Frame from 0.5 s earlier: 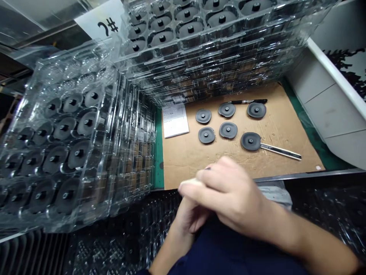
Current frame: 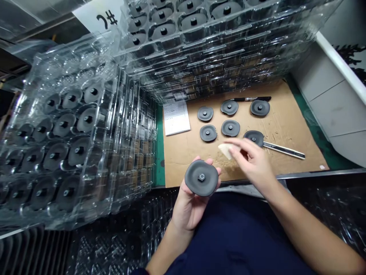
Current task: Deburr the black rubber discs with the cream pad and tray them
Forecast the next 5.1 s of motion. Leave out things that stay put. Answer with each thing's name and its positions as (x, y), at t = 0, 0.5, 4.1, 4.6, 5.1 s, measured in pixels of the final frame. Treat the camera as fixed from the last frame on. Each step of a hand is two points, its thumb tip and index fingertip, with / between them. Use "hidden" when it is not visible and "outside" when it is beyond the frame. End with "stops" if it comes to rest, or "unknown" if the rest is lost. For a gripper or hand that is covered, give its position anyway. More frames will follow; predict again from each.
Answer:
cream wedge-shaped pad: (225, 150) hidden (215, 162) stops
black rubber disc: hidden hidden hidden outside (263, 150)
right hand: (228, 155)/(220, 148) (207, 191)/(190, 181) outside/(363, 163) unknown

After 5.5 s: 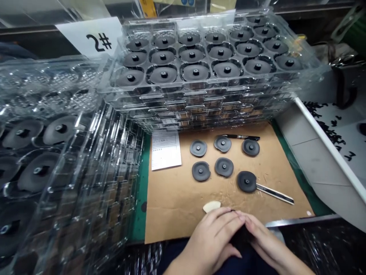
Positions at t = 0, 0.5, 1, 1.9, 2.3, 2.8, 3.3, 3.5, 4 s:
cream wedge-shaped pad: (212, 206) (213, 208) (195, 201) (194, 192) (205, 214) (233, 271) outside (232, 205) (218, 232)
black rubber disc: (241, 235) (176, 214) (176, 209) (180, 215) (191, 254) outside (216, 247) (226, 274) (217, 257)
left hand: (244, 263)/(245, 220) (167, 221)/(170, 202) (174, 216)/(170, 199) (179, 222)/(177, 200) (197, 253)/(192, 211) outside/(210, 221) (221, 259)/(215, 227) (218, 271)/(217, 223) (202, 258)/(208, 213)
right hand: (245, 217)/(226, 216) (212, 213)/(210, 200) (197, 206)/(192, 201) (194, 202)/(187, 196) (200, 260)/(186, 249) (238, 272)/(222, 263) outside/(201, 267) (231, 208)/(219, 201) (235, 243)/(220, 226)

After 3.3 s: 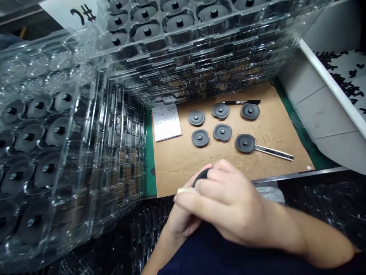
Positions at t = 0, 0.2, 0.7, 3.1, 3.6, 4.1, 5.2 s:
cream wedge-shaped pad: (185, 191) (221, 154) (201, 164) (214, 173) (195, 182) hidden (205, 181)
black rubber disc: (202, 178) (207, 188) (202, 180) (182, 191) (194, 197) hidden (192, 186)
left hand: (209, 191)/(206, 172) (203, 193)/(207, 167) (190, 186)/(200, 162) (168, 208)/(182, 172) (180, 194)/(193, 176) unknown
right hand: (202, 191)/(187, 187) (220, 156)/(210, 153) (217, 172)/(204, 160) (219, 169)/(212, 167) (194, 184)/(181, 184) (195, 181)/(179, 185) (213, 189)/(199, 180)

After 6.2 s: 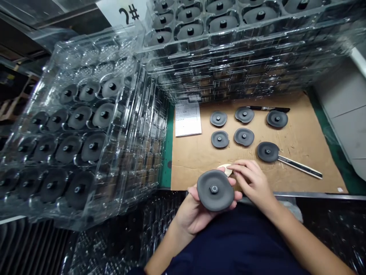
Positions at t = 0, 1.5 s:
cream wedge-shaped pad: (225, 169) (235, 179)
black rubber disc: (215, 190) (246, 220)
left hand: (197, 188)/(222, 173) (264, 249)/(228, 169)
right hand: (236, 174)/(227, 169) (262, 232)/(258, 216)

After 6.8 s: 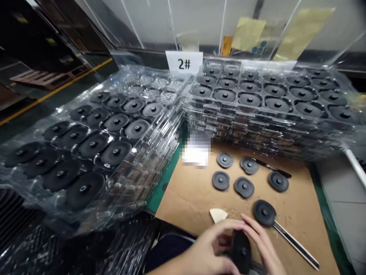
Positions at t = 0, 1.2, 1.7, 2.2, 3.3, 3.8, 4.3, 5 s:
cream wedge-shaped pad: (218, 215) (200, 192) (201, 193) (198, 206) outside (247, 243) (250, 220) (240, 234)
black rubber disc: (241, 251) (193, 196) (193, 196) (201, 204) (227, 244) (229, 244) (232, 244) (222, 226)
left hand: outside/(242, 228) (191, 202)/(190, 187) (192, 202)/(190, 187) (198, 212)/(201, 193) (230, 271)/(229, 216) unknown

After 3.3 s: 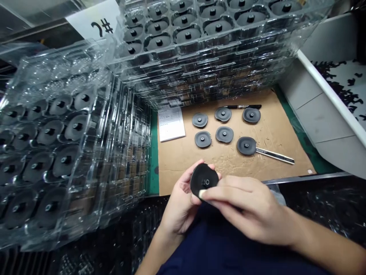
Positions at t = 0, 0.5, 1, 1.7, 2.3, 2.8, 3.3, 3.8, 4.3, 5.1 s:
cream wedge-shaped pad: (203, 194) (202, 168) (203, 149) (224, 170) (191, 167) (194, 175) (213, 150) (230, 151) (191, 155) (185, 179)
black rubber disc: (204, 181) (206, 180) (208, 179) (200, 171) (199, 180) (200, 180) (202, 180) (205, 178) (205, 174) (191, 169)
right hand: (217, 197)/(201, 192) (215, 176)/(202, 175) (218, 157)/(204, 154) (221, 172)/(216, 168) (202, 179)/(189, 173) (206, 185)/(189, 186) (221, 153)/(210, 147) (233, 163)/(224, 152) (211, 163)/(196, 162) (194, 184)/(181, 177)

